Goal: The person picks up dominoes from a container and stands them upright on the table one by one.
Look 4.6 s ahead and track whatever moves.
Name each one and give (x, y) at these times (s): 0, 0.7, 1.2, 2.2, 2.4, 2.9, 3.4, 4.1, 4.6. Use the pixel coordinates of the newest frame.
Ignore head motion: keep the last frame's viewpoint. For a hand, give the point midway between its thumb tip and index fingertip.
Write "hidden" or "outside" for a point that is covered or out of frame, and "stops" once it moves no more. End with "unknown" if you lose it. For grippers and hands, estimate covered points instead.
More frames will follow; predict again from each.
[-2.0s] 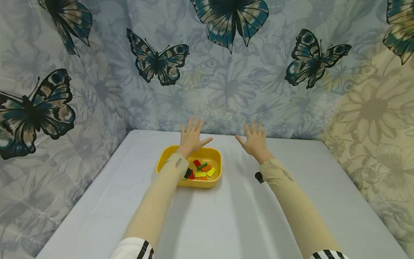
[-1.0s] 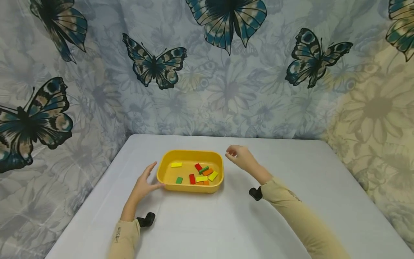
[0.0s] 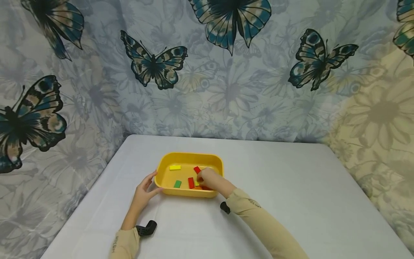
yellow domino: (200, 183) (199, 182) (203, 169) (232, 169) (233, 172) (233, 174) stops
right hand: (204, 184) (205, 185) (207, 171) (236, 170) (238, 173) (238, 176) (236, 170) (216, 177) (214, 182)

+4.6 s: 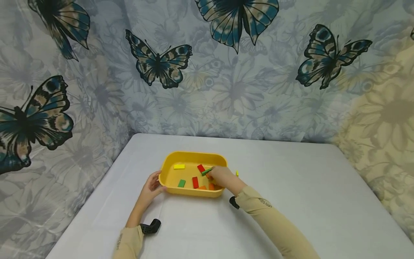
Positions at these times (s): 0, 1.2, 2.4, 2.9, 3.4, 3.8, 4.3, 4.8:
yellow domino: (213, 179) (224, 163) (245, 175) stops
right hand: (218, 182) (228, 165) (250, 174) (250, 175) (249, 175) (244, 166) (222, 169) unknown

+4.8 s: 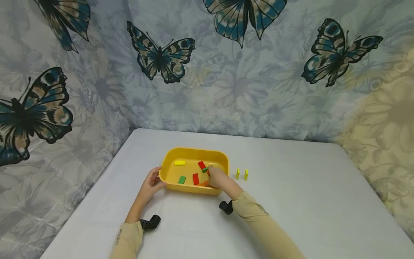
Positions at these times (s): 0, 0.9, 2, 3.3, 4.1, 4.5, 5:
orange domino: (207, 183) (208, 179) (213, 166) (255, 174) stops

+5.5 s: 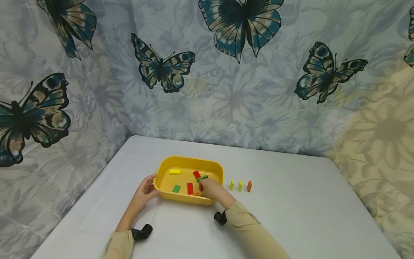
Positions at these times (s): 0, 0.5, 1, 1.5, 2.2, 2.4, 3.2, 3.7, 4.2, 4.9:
orange domino: (197, 194) (197, 194) (195, 193) (209, 178) (259, 177) (260, 180) (260, 186) stops
right hand: (205, 194) (201, 196) (200, 194) (215, 180) (263, 177) (266, 180) (265, 187) (264, 180) (237, 173) (211, 181)

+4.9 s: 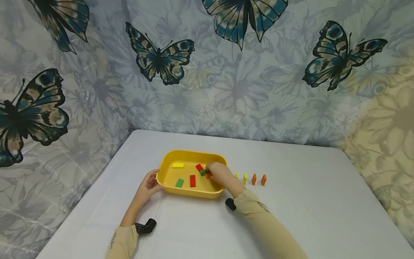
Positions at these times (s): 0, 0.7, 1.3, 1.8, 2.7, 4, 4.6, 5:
orange domino: (209, 176) (208, 178) (206, 172) (230, 164) (273, 172) (274, 180) stops
right hand: (214, 175) (215, 180) (211, 174) (236, 163) (280, 173) (279, 173) (238, 162) (209, 167)

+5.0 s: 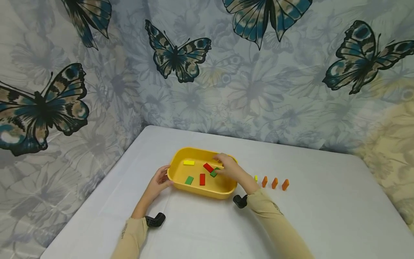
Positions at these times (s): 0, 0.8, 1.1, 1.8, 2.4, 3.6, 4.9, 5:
green domino: (214, 173) (214, 177) (213, 178) (211, 184) (217, 172) (248, 195) hidden hidden
right hand: (220, 166) (219, 177) (219, 180) (218, 185) (222, 175) (253, 199) (222, 173) (216, 173)

